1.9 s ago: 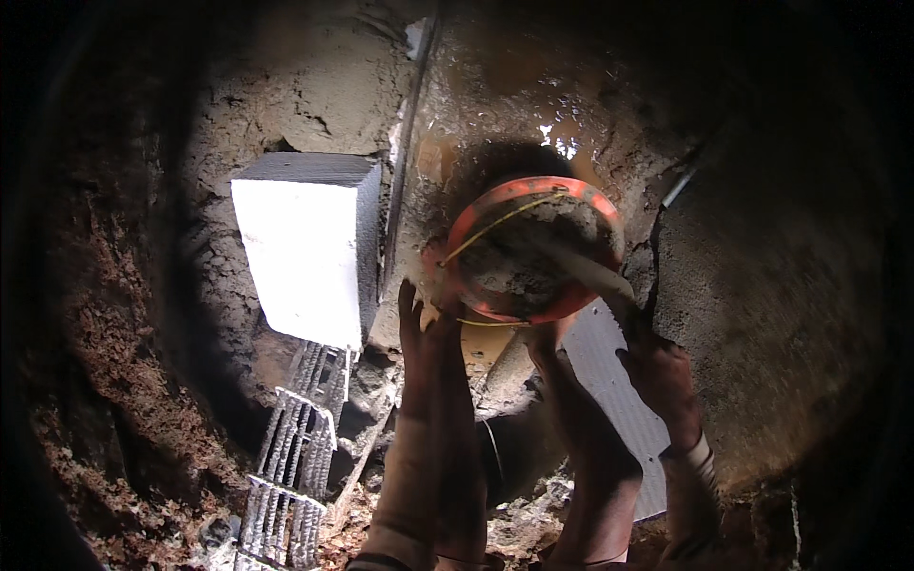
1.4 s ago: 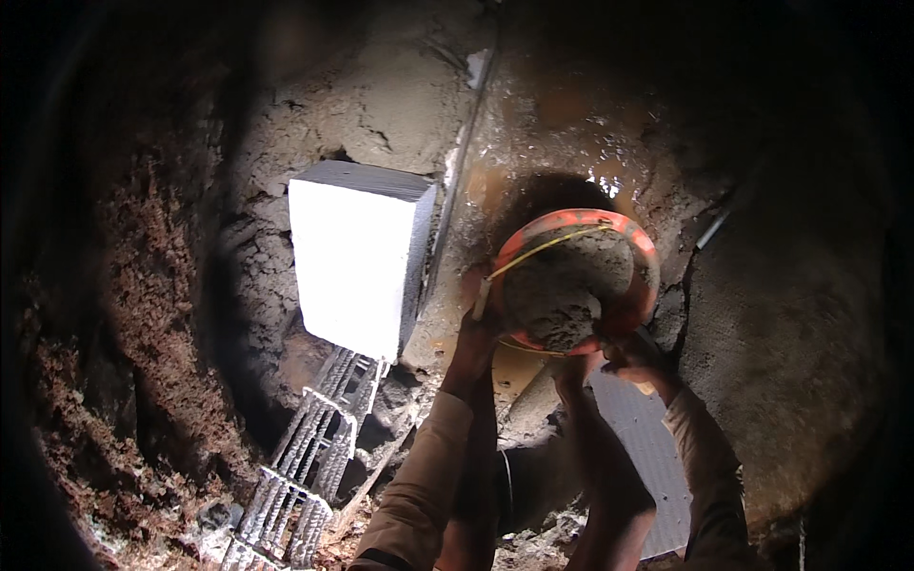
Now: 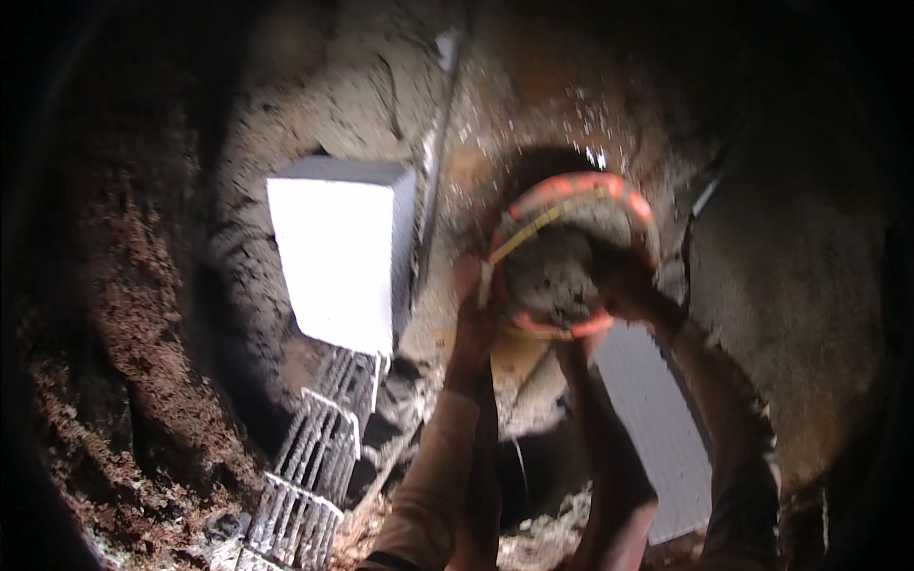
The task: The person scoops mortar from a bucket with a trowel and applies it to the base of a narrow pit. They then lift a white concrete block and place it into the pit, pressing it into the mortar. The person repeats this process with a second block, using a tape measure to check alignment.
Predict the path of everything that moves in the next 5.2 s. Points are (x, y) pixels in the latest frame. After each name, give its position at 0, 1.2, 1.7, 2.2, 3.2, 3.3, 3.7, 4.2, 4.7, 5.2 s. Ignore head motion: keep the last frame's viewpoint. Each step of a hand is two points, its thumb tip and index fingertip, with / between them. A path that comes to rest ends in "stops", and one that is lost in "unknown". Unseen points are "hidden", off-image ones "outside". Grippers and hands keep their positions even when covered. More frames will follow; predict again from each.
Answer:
pointed steel trowel with wooden handle: (597, 257) (631, 292) (585, 301) stops
long white concrete block: (654, 425) (654, 425) (656, 416) (666, 418) (695, 413) (725, 387) (748, 302) outside outside outside
left hand: (502, 301)/(493, 272) (480, 321)/(469, 287) (532, 383)/(534, 378) (637, 420)/(631, 426) (654, 462)/(635, 422) (669, 465)/(648, 406) (749, 316)/(700, 207) outside outside (298, 13)/(280, 13)
right hand: (590, 296)/(585, 268) (591, 377)/(619, 323) (655, 404)/(671, 366) (678, 412)/(690, 384) (715, 497)/(766, 444) (715, 484)/(762, 439) (752, 386)/(772, 355) outside outside (393, 1)/outside

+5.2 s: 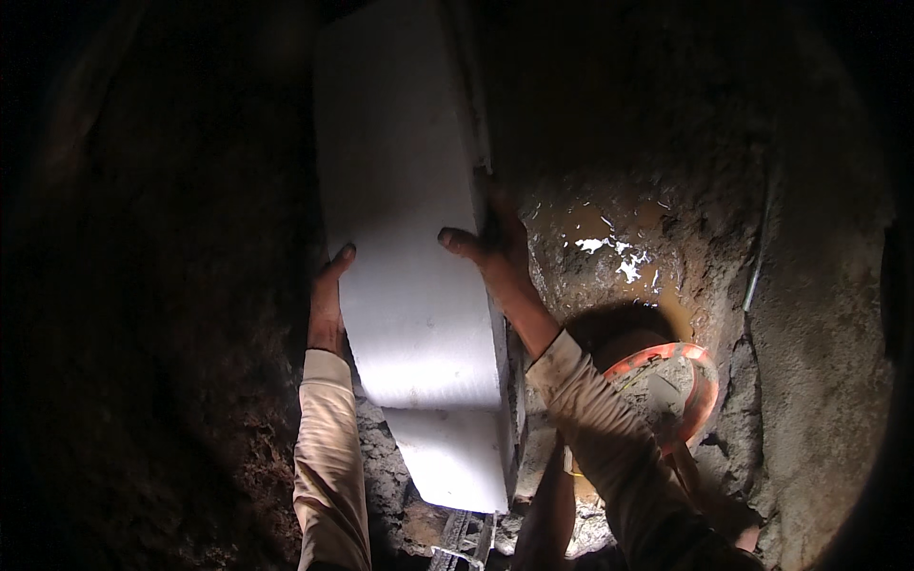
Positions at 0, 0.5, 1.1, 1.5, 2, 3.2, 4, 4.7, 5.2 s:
long white concrete block: (411, 221) (423, 244) (431, 254) (439, 234) (428, 212) (419, 192) (409, 220) (382, 231) (390, 233)
claw hammer with metal handle: (754, 278) (754, 278) (754, 278) (754, 278) (766, 273) hidden hidden (572, 412) (573, 351)
left hand: (356, 248)/(336, 235) (360, 240)/(335, 231) (424, 289)/(396, 245) (409, 254)/(386, 211) (449, 197)/(421, 152) (436, 92)/(406, 58) (402, 133)/(368, 86) (366, 366)/(366, 377) (361, 370)/(364, 377)
right hand: (442, 238)/(478, 171) (470, 226)/(495, 182) (436, 268)/(479, 200) (503, 271)/(532, 216) (757, 287)/(770, 258) (551, 56)/(551, 39) (645, 174)/(642, 151) (564, 475)/(572, 455) (571, 416)/(577, 392)

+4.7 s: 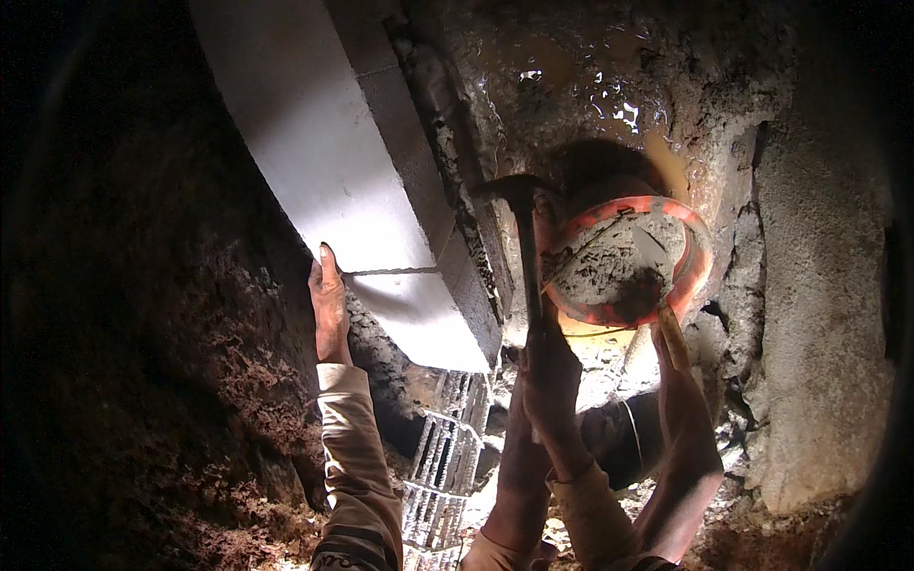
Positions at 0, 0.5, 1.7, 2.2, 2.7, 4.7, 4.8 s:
long white concrete block: (321, 107) (331, 106) (361, 137) (353, 215) stops
claw hammer with metal handle: (528, 271) (502, 203) (769, 224) (751, 264) (671, 387) stops
orange mortar bucket with yellow handle: (626, 263) (626, 263) (626, 263) (626, 263) (623, 254) (641, 249) (644, 250)
left hand: (321, 247)/(334, 253) (320, 251)/(330, 254) (363, 45)/(298, 17) (537, 270)/(504, 247) (546, 295)/(530, 264) (577, 284)/(575, 275) (577, 283)/(576, 275)
right hand: (526, 341)/(537, 318) (530, 275)/(535, 248) (775, 251)/(775, 226) (746, 287)/(762, 268) (678, 319)/(675, 312) (677, 332)/(676, 328) (683, 337)/(681, 330)

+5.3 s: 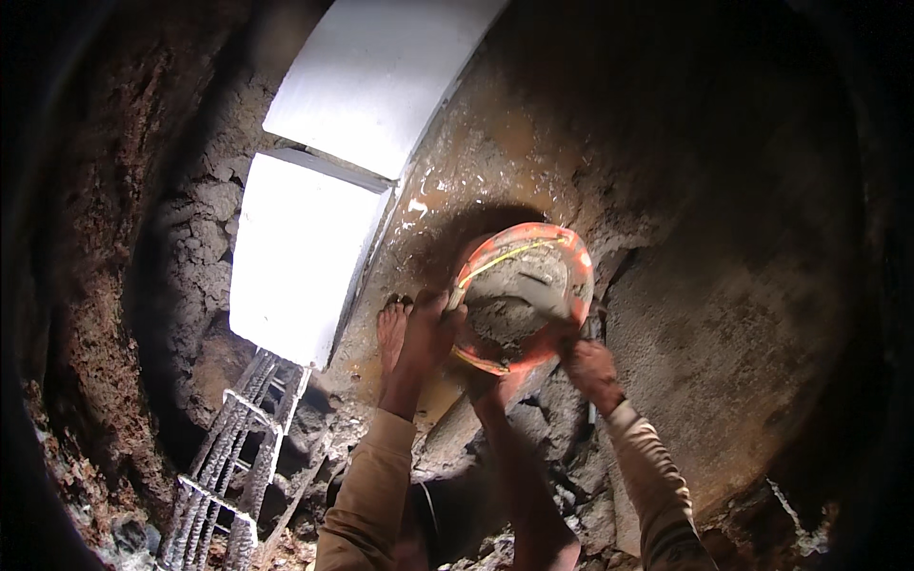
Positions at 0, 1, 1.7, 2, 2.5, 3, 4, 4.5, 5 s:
pointed steel trowel with wooden handle: (550, 307) (599, 129) (460, 181) (417, 309) (570, 340) (499, 332) (361, 214) (346, 190) (342, 195)
left hand: (459, 311)/(453, 288) (418, 65)/(409, 18) (409, 68)/(392, 22) (413, 67)/(397, 21) (351, 80)/(327, 35) (418, 313)/(409, 289) (216, 147)/(257, 143) (215, 150)/(254, 146) (216, 144)/(262, 140)
right hand: (561, 353)/(562, 351) (609, 127)/(591, 133) (478, 165)/(455, 182) (424, 290)/(409, 303) (575, 409)/(578, 390) (517, 374)/(507, 347) (406, 314)/(416, 271) (383, 281)/(391, 247) (381, 276)/(389, 246)

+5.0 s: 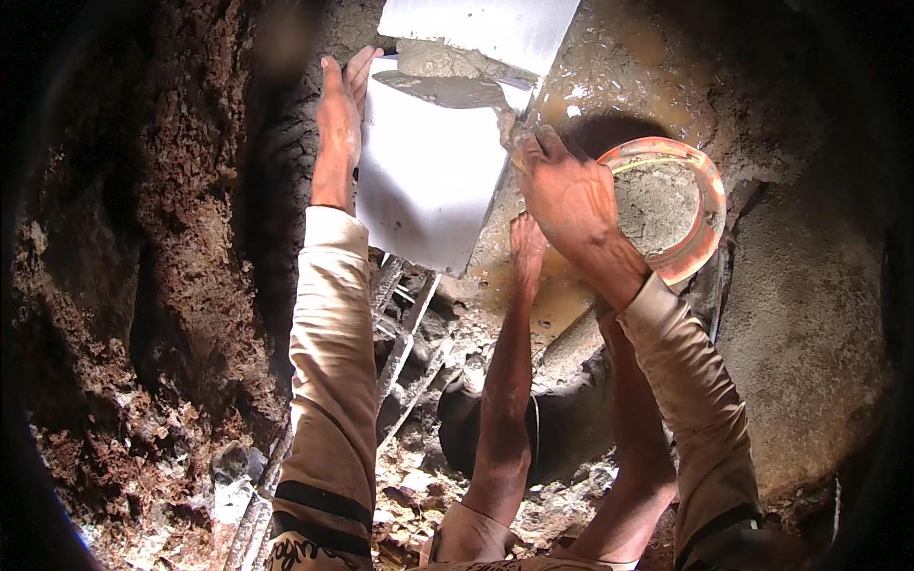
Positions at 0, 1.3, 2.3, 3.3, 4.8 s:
pointed steel trowel with wooden handle: (478, 96) (614, 89) (517, 122) (641, 263) (460, 127)
left hand: (323, 58)/(374, 50) (366, 44)/(379, 36) (313, 58)/(355, 52) (329, 52)/(369, 49) (309, 46)/(377, 46)
right hand: (528, 179)/(534, 148) (617, 188)/(635, 159) (536, 197)/(546, 169) (662, 300)/(654, 290) (449, 197)/(472, 177)

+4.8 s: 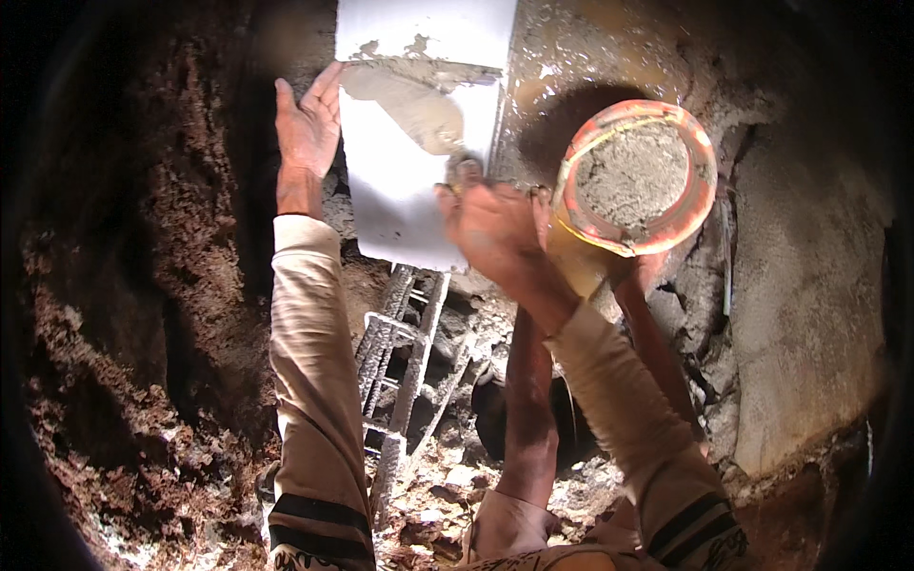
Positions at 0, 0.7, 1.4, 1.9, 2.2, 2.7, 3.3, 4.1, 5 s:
pointed steel trowel with wooden handle: (436, 128) (642, 198) (590, 133) (524, 139) (490, 155) (644, 199) (701, 186) (648, 217) (650, 244)
orange mortar bucket with yellow handle: (636, 178) (636, 178) (636, 178) (636, 178) (636, 178) (636, 178) (636, 178) (648, 176) (630, 213)
left hand: (277, 81)/(342, 66) (298, 67)/(350, 57) (300, 68)/(354, 55) (297, 68)/(347, 56) (294, 70)/(351, 59) (278, 76)/(301, 64) (538, 239)/(535, 224) (532, 198)/(541, 188) (578, 274)/(575, 267)
right hand: (438, 198)/(458, 174) (655, 232)/(652, 222) (595, 210)/(608, 179) (547, 207)/(545, 200) (497, 223)/(490, 229) (656, 273)/(654, 260) (710, 243)/(716, 221) (668, 263)/(671, 245) (665, 287)/(665, 267)

